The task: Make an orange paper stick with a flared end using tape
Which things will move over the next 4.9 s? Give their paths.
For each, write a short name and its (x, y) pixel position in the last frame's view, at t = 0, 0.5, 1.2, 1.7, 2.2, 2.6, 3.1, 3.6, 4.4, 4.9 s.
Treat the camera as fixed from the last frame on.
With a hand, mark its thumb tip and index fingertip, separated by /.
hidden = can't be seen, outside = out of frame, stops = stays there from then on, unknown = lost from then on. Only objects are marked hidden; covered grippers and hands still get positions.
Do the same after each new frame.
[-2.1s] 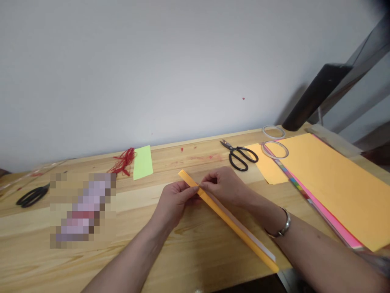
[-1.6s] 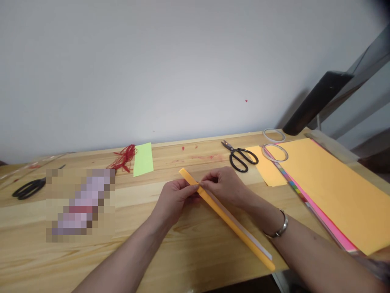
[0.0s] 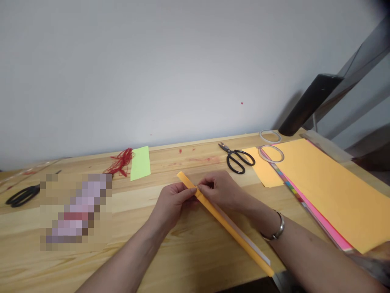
folded orange paper strip: (222, 220) (221, 218) (222, 219) (222, 221) (221, 221) (221, 221) (222, 221) (221, 220) (221, 219) (216, 210)
left hand: (198, 189)/(199, 190) (197, 188)/(199, 189) (200, 190)/(201, 189) (200, 190)/(201, 191) (200, 190)/(200, 191) (201, 190)/(201, 190) (200, 190)/(201, 189) (197, 188)/(200, 188) (200, 190)/(201, 189) (194, 184)/(194, 183)
right hand: (204, 187)/(199, 196) (203, 186)/(198, 191) (203, 186)/(198, 192) (203, 186)/(199, 192) (203, 185)/(201, 195) (204, 187)/(204, 196) (203, 188)/(206, 197) (204, 183)/(203, 193) (204, 187)/(198, 193) (195, 192)/(204, 196)

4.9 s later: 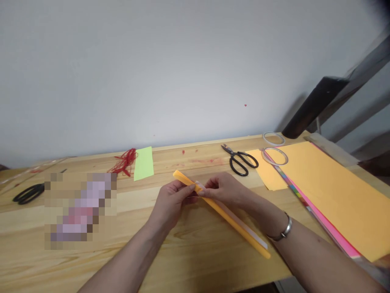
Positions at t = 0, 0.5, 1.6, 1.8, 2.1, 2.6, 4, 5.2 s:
folded orange paper strip: (219, 212) (219, 201) (209, 198) (199, 194) (200, 194) (203, 199) (205, 202) (206, 203)
left hand: (197, 185)/(198, 184) (194, 185)/(194, 183) (188, 187)/(187, 190) (186, 187)/(186, 188) (185, 187)/(186, 187) (190, 190)/(191, 188) (190, 192)/(191, 192) (191, 191)/(192, 192)
right hand: (199, 193)/(208, 197) (207, 199)/(212, 199) (201, 180)/(203, 183) (196, 178)/(194, 185) (191, 183)/(190, 186) (193, 184)/(190, 188) stops

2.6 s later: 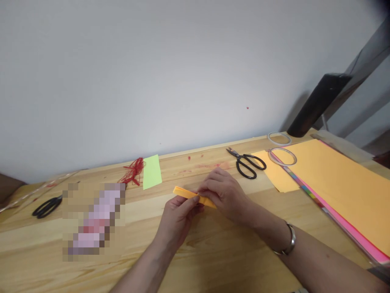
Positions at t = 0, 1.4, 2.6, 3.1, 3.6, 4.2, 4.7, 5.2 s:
left hand: (200, 196)/(200, 194) (200, 198)/(201, 198) (201, 197)/(201, 198) (201, 199)/(202, 200) (202, 199)/(202, 202) (202, 199)/(201, 202) (202, 199)/(203, 200) (197, 195)/(194, 200)

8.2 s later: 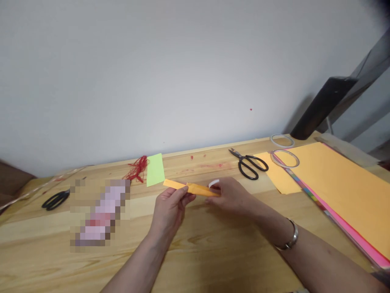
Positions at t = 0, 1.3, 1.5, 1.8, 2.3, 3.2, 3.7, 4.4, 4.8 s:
small white tape backing strip: (213, 183) (214, 203) (215, 202) (217, 199) (221, 195) (223, 191) (220, 187) hidden hidden
left hand: (189, 187)/(186, 189) (193, 189)/(195, 188) (194, 189)/(195, 189) (195, 189)/(197, 187) (198, 192)/(196, 185) (196, 191)/(194, 185) (195, 190)/(191, 187) (193, 189)/(191, 189) (188, 186)/(188, 179)
right hand: (208, 198)/(215, 200) (202, 194)/(203, 193) (203, 194)/(204, 193) (204, 194)/(205, 192) (204, 193)/(205, 192) (202, 193)/(207, 192) (202, 195)/(202, 193) (200, 197)/(204, 197) (200, 193)/(203, 195)

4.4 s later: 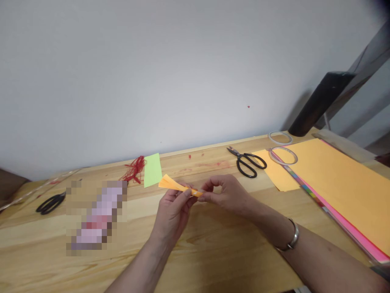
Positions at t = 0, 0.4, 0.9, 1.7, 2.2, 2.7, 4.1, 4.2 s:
folded orange paper strip: (200, 195) (200, 192) (202, 193) (199, 197) (197, 196) (194, 198) (184, 192) (184, 191)
small white tape backing strip: hidden hidden hidden (177, 186) (173, 186) (171, 185) (166, 191) (165, 191)
left hand: (190, 189)/(188, 188) (185, 186)/(186, 178) (183, 183)/(186, 182) (186, 184)/(188, 181) (197, 192)/(196, 188) (198, 194)/(193, 189) (192, 191)/(193, 191) (190, 190)/(191, 190)
right hand: (198, 196)/(202, 197) (197, 193)/(201, 195) (203, 195)/(206, 195) (204, 207)/(213, 209) (199, 200)/(206, 209) (201, 199)/(202, 205) (206, 200)/(200, 183) (207, 200)/(200, 182)

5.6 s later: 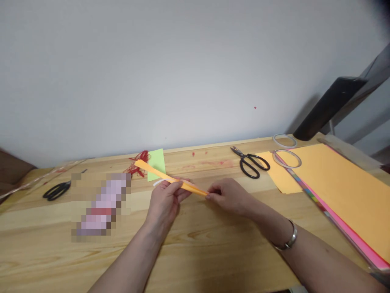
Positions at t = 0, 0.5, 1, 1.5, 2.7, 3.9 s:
folded orange paper strip: (179, 184) (181, 179) (183, 180) (204, 197) (199, 197) (209, 213)
small white tape backing strip: (158, 182) hidden hidden hidden (196, 220) hidden
left hand: (186, 181)/(185, 180) (187, 178)/(187, 178) (185, 178)/(185, 177) (207, 192)/(208, 190) (199, 187)/(200, 187) (214, 205)/(219, 206)
right hand: (208, 195)/(213, 202) (210, 196)/(217, 203) (210, 198)/(215, 206) (205, 185)/(205, 180) (201, 211)/(204, 216) (212, 174)/(214, 178)

